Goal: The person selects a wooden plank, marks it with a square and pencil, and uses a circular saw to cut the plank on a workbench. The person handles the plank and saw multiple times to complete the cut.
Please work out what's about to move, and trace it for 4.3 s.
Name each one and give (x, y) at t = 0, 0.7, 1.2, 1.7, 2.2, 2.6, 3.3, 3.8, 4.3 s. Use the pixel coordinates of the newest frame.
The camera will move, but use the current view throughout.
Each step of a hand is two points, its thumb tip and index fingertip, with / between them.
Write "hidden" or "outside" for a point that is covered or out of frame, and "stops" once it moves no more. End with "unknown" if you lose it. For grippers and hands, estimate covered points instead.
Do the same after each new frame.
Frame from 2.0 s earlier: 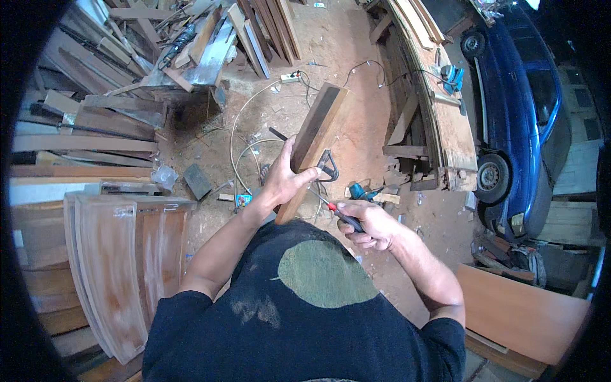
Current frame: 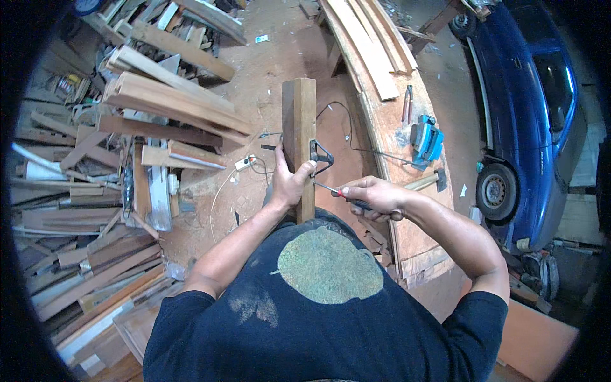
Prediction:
light wooden plank with metal saw guide: (305, 151) (299, 45) (311, 13) outside outside outside outside outside outside
dark brown wooden plank: (288, 134) (287, 39) (300, 9) outside outside outside hidden hidden outside
screwdriver with red and dark handle: (341, 194) (324, 60) (336, 17) outside (384, 1) outside outside outside outside
left hand: (312, 163)/(288, 140) (302, 50)/(287, 44) (313, 14)/(299, 13) (351, 1)/outside outside outside outside outside outside
right hand: (348, 197)/(339, 196) (326, 54)/(322, 59) (339, 10)/(337, 24) outside (388, 4)/(392, 5) (397, 6)/(397, 5) outside outside outside

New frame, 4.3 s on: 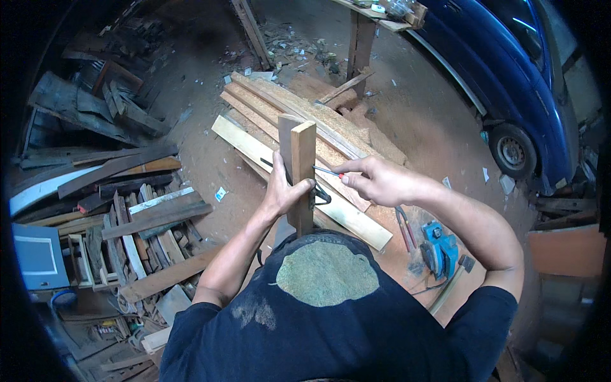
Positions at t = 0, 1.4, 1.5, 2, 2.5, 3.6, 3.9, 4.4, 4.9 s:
light wooden plank with metal saw guide: (304, 177) (315, 181) (314, 180) (309, 180) (299, 177) (278, 190) (271, 192) (267, 194) (250, 204)
dark brown wooden plank: (285, 162) (298, 169) (297, 168) (291, 169) (280, 164) (265, 188) (259, 188) (255, 199) (245, 212)
screwdriver with red and dark handle: (341, 176) (347, 171) (348, 170) (343, 166) (322, 160) (284, 164) (273, 164) (299, 190) (282, 209)
left hand: (311, 180)/(290, 149) (321, 181)/(298, 155) (321, 179)/(297, 153) (313, 175)/(290, 156) (301, 170)/(282, 155) (276, 176)/(261, 168) (268, 180)/(261, 170) (258, 183)/(251, 176) (241, 194)/(237, 191)
right hand: (345, 180)/(334, 168) (361, 184)/(361, 168) (357, 178)/(362, 167) (356, 171)/(357, 166) (338, 171)/(333, 160) (277, 170)/(286, 170) (270, 173)/(274, 167) (287, 199)/(295, 203) (271, 218)/(280, 221)

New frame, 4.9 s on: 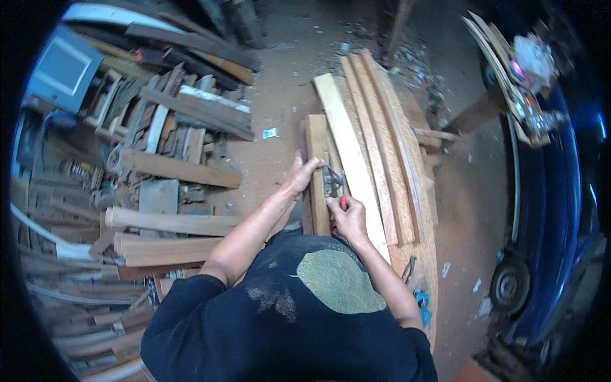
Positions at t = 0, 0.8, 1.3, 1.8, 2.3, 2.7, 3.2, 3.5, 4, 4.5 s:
light wooden plank with metal saw guide: (319, 175) (258, 187) (209, 186) (173, 193) (166, 197) (163, 200) (159, 200) (162, 200) (163, 200) (158, 208)
dark brown wooden plank: (306, 177) (249, 193) (205, 193) (174, 201) (168, 205) (166, 211) (162, 211) (164, 209) (161, 210) (155, 218)
screwdriver with red and dark handle: (344, 201) (289, 206) (226, 201) (183, 199) (176, 200) (174, 201) (169, 203) (174, 204) (172, 196) (147, 186)
left hand: (319, 160)/(313, 153) (253, 176)/(248, 170) (204, 178)/(204, 175) (166, 184)/(171, 188) (159, 190)/(163, 192) (156, 194)/(160, 196) (152, 193)/(156, 196) (156, 192)/(157, 195) (153, 193)/(153, 198) (149, 203)/(148, 205)
right hand: (330, 200)/(334, 209) (278, 207)/(288, 214) (221, 207)/(227, 206) (179, 203)/(185, 202) (172, 205)/(177, 203) (170, 207)/(177, 205) (165, 208)/(171, 205) (169, 207)/(179, 207) (170, 202)/(171, 204) (143, 177)/(141, 183)

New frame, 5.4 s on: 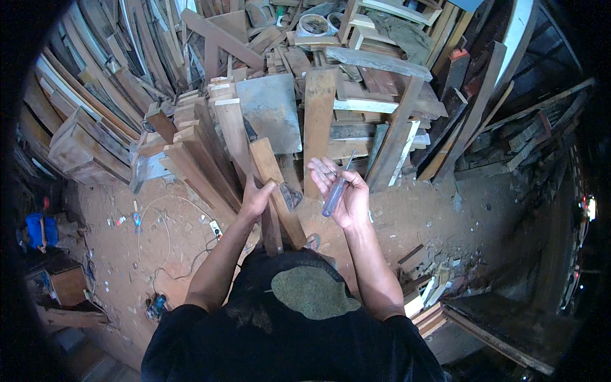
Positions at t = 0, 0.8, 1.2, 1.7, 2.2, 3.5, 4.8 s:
light wooden plank with metal saw guide: (277, 193) (281, 130) (282, 133) (286, 127) (298, 116) (374, 187) (367, 376)
dark brown wooden plank: (268, 212) (253, 106) (254, 110) (258, 105) (271, 97) (290, 100) hidden
screwdriver with red and dark handle: (337, 188) (312, 114) (320, 49) (323, 97) (319, 129) (382, 194) outside
left hand: (273, 184)/(265, 172) (282, 120)/(269, 114) (282, 124)/(266, 119) (283, 119)/(267, 117) (288, 101)/(280, 112) (373, 170)/(378, 180) (372, 375)/(370, 370)
right hand: (345, 172)/(324, 159) (311, 102)/(304, 104) (328, 35)/(319, 38) (311, 94)/(311, 103) (301, 137)/(317, 134) (384, 197)/(362, 191) outside/(362, 375)

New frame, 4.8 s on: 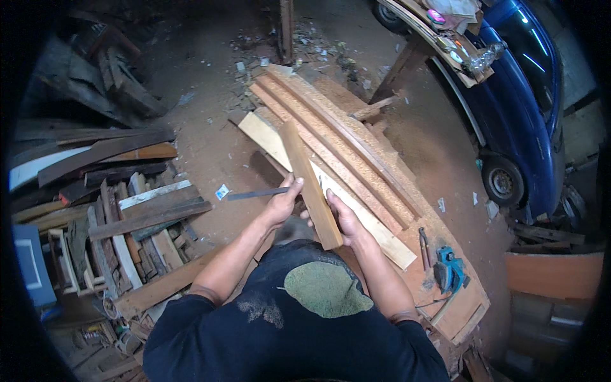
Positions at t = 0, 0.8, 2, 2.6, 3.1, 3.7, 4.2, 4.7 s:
light wooden plank with metal saw guide: (310, 186) (414, 218) (444, 260) (431, 253) (359, 239) (377, 245) (362, 276) (402, 318)
screwdriver with red and dark handle: (322, 191) (437, 245) (449, 287) (453, 273) (450, 323) (441, 368) hidden hidden
blue electric planer: (449, 270) (449, 270) (449, 270) (449, 270) (442, 293) (431, 357) (454, 360) (476, 306)
left hand: (304, 180)/(311, 175) (406, 229)/(408, 223) (437, 277)/(428, 276) (432, 260)/(420, 260) (355, 246)/(348, 253) (370, 249)/(362, 256) (355, 283)/(349, 287) (398, 326)/(392, 329)
right hand: (326, 189)/(307, 199) (427, 262)/(424, 240) (449, 290)/(444, 287) (454, 271)/(451, 267) (446, 300)/(446, 300) (436, 362)/(434, 363) (458, 365)/(460, 365) (480, 317)/(483, 312)

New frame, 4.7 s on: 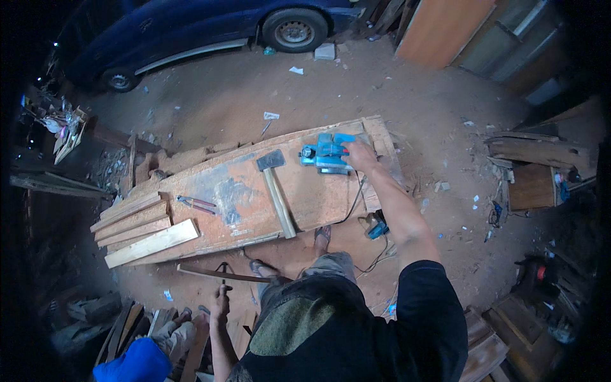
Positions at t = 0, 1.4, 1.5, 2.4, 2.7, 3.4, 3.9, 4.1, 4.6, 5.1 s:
light wooden plank with metal saw guide: (223, 274) (284, 324) (284, 316) (258, 323) (240, 298) (187, 283) (140, 203) (207, 190) (262, 185) (265, 178)
teal circular saw: (374, 225) (384, 219) (385, 223) (411, 282) (402, 276) (224, 190) (218, 201) (218, 201) (218, 201) (226, 207)
left hand: (223, 285)/(231, 290) (282, 332)/(282, 339) (284, 326)/(284, 334) (253, 330)/(256, 333) (234, 303)/(234, 303) (182, 293)/(185, 290) (154, 224)/(150, 216) (188, 203)/(193, 191) (188, 176)/(190, 176) (208, 183)/(210, 185)
right hand: (344, 157)/(345, 148) (375, 219)/(378, 220) (372, 217)/(375, 216) (407, 285)/(410, 287) (405, 276)/(403, 277) (232, 220)/(229, 213) (211, 196)/(209, 215) (211, 159)/(201, 178) (266, 178)/(263, 181) (268, 172)/(266, 175)

